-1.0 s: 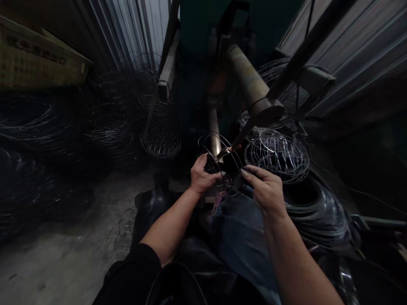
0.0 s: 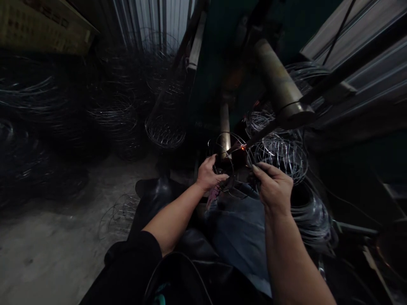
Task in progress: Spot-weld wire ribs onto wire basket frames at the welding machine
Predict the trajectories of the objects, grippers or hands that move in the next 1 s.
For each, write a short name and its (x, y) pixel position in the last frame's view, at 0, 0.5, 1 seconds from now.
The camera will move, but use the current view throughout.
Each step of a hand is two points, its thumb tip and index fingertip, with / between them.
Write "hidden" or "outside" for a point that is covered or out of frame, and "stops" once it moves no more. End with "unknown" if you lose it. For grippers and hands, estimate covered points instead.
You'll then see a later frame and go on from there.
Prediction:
round wire basket frame: (229, 164) (228, 174) (228, 182)
dark wire cutters: (256, 180) (266, 201) (239, 204)
left hand: (226, 176)/(218, 155) (224, 186)/(221, 169) (244, 206)/(239, 186)
right hand: (252, 167)/(254, 164) (256, 208)/(260, 201) (224, 229)/(235, 205)

